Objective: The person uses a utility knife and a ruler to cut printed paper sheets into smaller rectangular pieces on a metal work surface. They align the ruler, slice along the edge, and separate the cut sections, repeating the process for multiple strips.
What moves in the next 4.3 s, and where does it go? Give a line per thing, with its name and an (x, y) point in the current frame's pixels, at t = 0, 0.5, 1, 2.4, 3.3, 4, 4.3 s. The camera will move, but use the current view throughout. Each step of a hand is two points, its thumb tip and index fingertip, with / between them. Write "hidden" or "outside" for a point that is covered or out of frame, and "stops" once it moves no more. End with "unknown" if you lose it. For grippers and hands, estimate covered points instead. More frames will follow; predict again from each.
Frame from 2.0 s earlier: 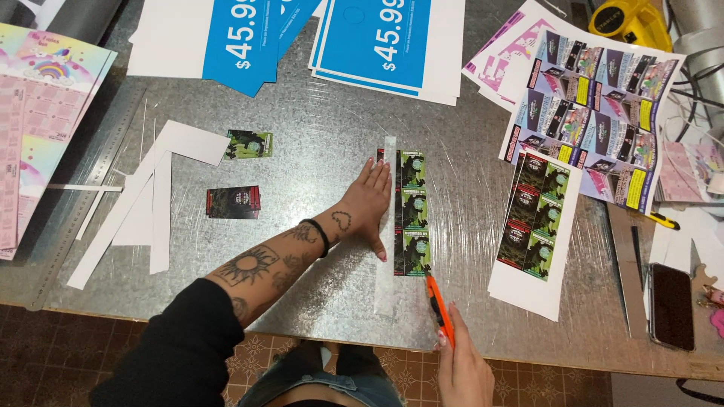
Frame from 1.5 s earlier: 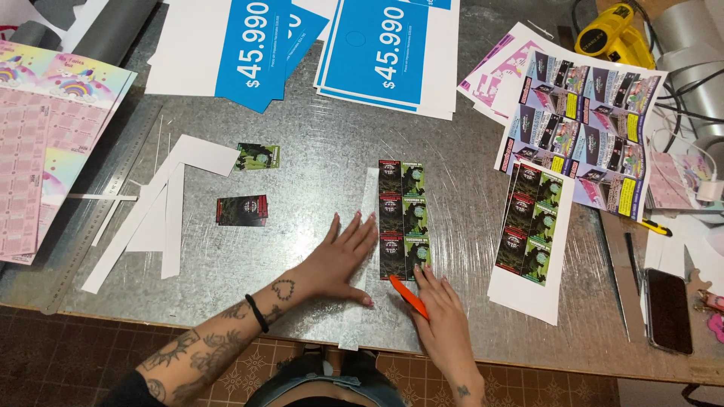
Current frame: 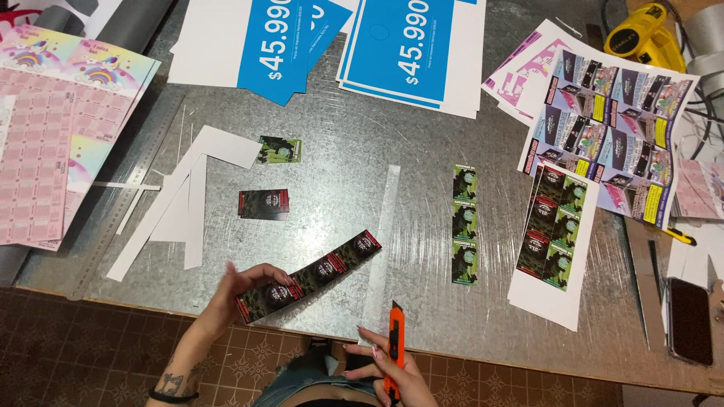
orange utility knife: (396, 343) (500, 340) (413, 339) (420, 357) stops
short metal ruler: (381, 256) (426, 255) (388, 246) (401, 225) stops
black and red printed strip: (310, 277) (346, 254) (377, 227) (384, 227) stops
left hand: (227, 263)/(286, 284) (303, 255)/(305, 244) (361, 230)/(354, 204) (401, 243)/(406, 206) stops
right hand: (374, 348)/(361, 330) (444, 325)/(464, 355) (381, 342)/(394, 358) (396, 345)/(386, 307) (398, 344)/(392, 306) stops

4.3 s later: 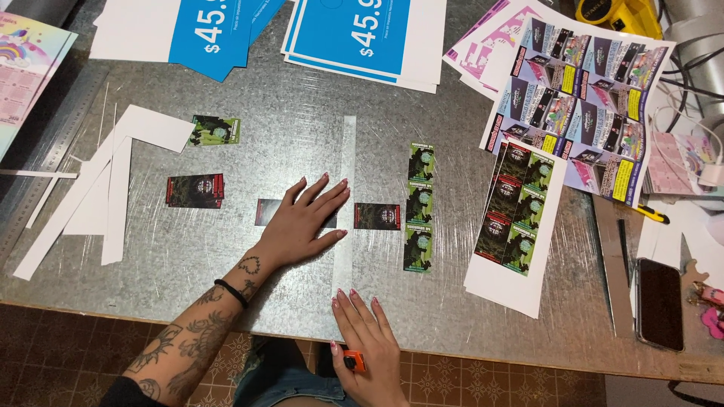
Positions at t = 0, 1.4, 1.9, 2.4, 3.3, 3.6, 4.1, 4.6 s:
orange utility knife: (353, 361) (376, 233) (360, 227) (355, 223) (354, 254) (358, 269) (408, 285) (403, 267)
black and red printed strip: (328, 215) (327, 214) (325, 214) (327, 215) (305, 214) stops
left hand: (345, 233)/(350, 190) (347, 223)/(348, 190) (346, 220)/(351, 187) (340, 208)/(351, 190) (336, 210)/(353, 189) (344, 221)/(354, 189) (377, 250)/(382, 210) (359, 226)/(384, 210)
right hand: (334, 340)/(333, 300) (373, 256)/(380, 229) (363, 247)/(365, 217) (358, 248)/(362, 216) (356, 283)/(362, 248) (361, 296)/(367, 263) (419, 298)/(421, 272) (413, 280)/(416, 256)

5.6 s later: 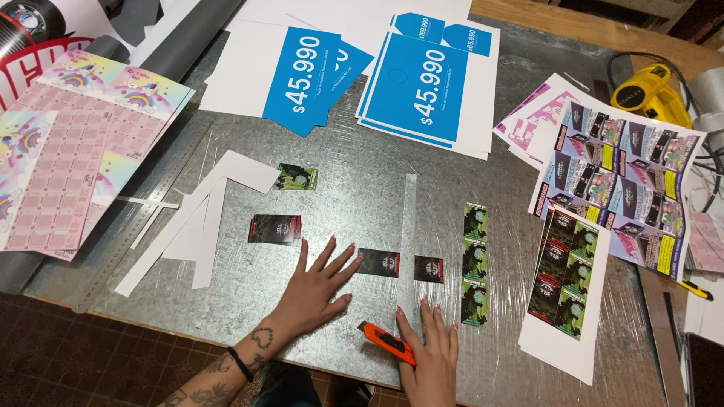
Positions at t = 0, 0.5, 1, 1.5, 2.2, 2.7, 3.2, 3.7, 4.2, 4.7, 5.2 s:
orange utility knife: (389, 344) (381, 363) (375, 370) (376, 370) (374, 369) (374, 370) (375, 369) (375, 368) (374, 366) (374, 364) (410, 361)
left hand: (355, 298)/(362, 258) (403, 272)/(413, 242) (409, 275)/(411, 240) (411, 276)/(415, 241) (410, 276)/(414, 241) (410, 275)/(414, 241) (410, 275)/(414, 241) (410, 275)/(414, 241) (405, 267)/(411, 239) (405, 271)/(412, 238) (404, 270)/(410, 230)
right hand: (405, 355)/(400, 310) (394, 368)/(388, 320) (395, 373)/(391, 325) (398, 374)/(393, 325) (395, 372)/(393, 325) (395, 373)/(393, 324) (394, 374)/(393, 323) (394, 373)/(394, 324) (394, 371)/(393, 324) (395, 369)/(395, 322) (421, 372)/(408, 324)

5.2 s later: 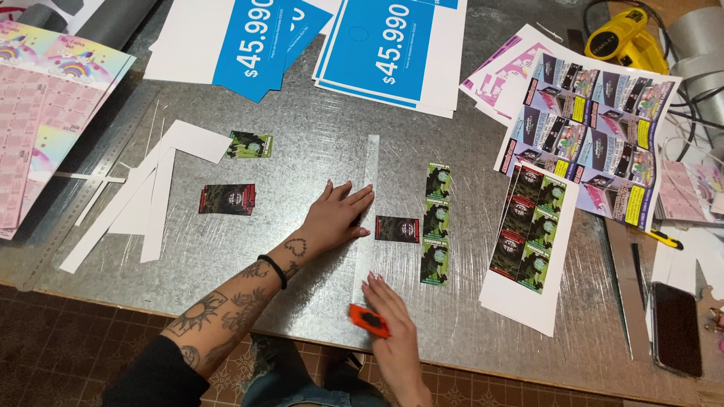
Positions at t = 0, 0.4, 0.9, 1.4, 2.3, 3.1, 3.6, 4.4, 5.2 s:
orange utility knife: (369, 321) (402, 249) (385, 241) (377, 239) (379, 277) (380, 241) (391, 282) (430, 288) (447, 273)
black and red printed strip: (376, 227) (377, 229) (378, 230) (378, 232) (377, 233) (375, 232) (352, 230) (338, 271) (374, 205)
black and red card: hidden hidden hidden hidden hidden hidden (399, 231) (399, 231) (382, 208)
left hand: (368, 234)/(373, 193) (371, 240)/(377, 178) (369, 240)/(374, 175) (369, 240)/(374, 177) (370, 240)/(375, 178) (367, 240)/(373, 177) (370, 239)/(368, 175) (315, 286)/(345, 261) (347, 221)/(386, 198)
right hand: (382, 331)/(365, 285) (401, 267)/(410, 276) (387, 257)/(392, 229) (377, 263)/(385, 236) (378, 308)/(387, 276) (383, 257)/(388, 228) (392, 300)/(398, 269) (434, 312)/(442, 282) (436, 297)/(452, 289)

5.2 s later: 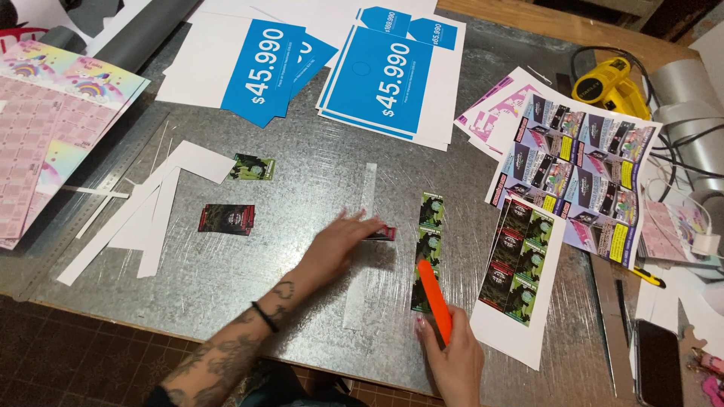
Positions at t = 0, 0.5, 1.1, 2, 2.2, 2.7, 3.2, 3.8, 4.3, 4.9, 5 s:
orange utility knife: (436, 300) (405, 320) outside (340, 377) (342, 374) (357, 382) outside (337, 358) (323, 362) stops
short metal ruler: (362, 245) (362, 245) (362, 245) (361, 247) (360, 249) (374, 263) (385, 294) (369, 255) stops
black and red printed strip: (368, 230) (229, 216) (234, 219) stops
green printed strip: (428, 251) (430, 251) (413, 333) (267, 269) (271, 267) (281, 260) (308, 262) (358, 242) (350, 238) (350, 245) (350, 246)
black and red card: (376, 233) (228, 217) hidden hidden hidden hidden hidden hidden hidden hidden hidden
left hand: (341, 244)/(380, 224) (269, 250)/(285, 213) (394, 402)/(412, 406) (199, 279)/(207, 259) (201, 272)/(205, 248) (208, 271)/(213, 247) (244, 262)/(247, 234) (305, 239)/(307, 221) (341, 249)/(353, 223) (362, 258)/(366, 223) (364, 259)/(369, 226)
right hand: (424, 323)/(440, 316) (416, 336)/(413, 296) outside/(408, 378) (371, 380)/(345, 331) (376, 373)/(341, 325) (390, 382)/(362, 336) outside/(386, 378) (380, 354)/(359, 322) (346, 341)/(344, 317) (354, 345)/(347, 315) (360, 347)/(348, 314)

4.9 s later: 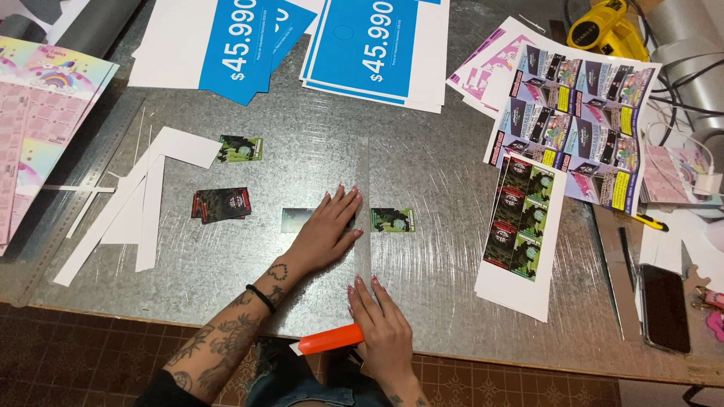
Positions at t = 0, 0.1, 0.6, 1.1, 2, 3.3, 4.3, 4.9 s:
orange utility knife: (333, 339) (333, 339) (334, 336) (333, 335) (332, 335) (332, 333) (384, 230) (375, 227)
left hand: (360, 232)/(361, 196) (362, 233)/(364, 199) (365, 236)/(367, 200) (364, 235)/(367, 199) (363, 236)/(366, 200) (364, 237)/(366, 200) (363, 232)/(364, 202) (367, 233)/(371, 184)
right hand: (360, 317)/(350, 289) (366, 319)/(351, 288) (371, 322)/(352, 290) (369, 319)/(352, 289) (366, 317)/(352, 290) (374, 322)/(353, 289) (391, 255)/(393, 225) (380, 250)/(381, 223)

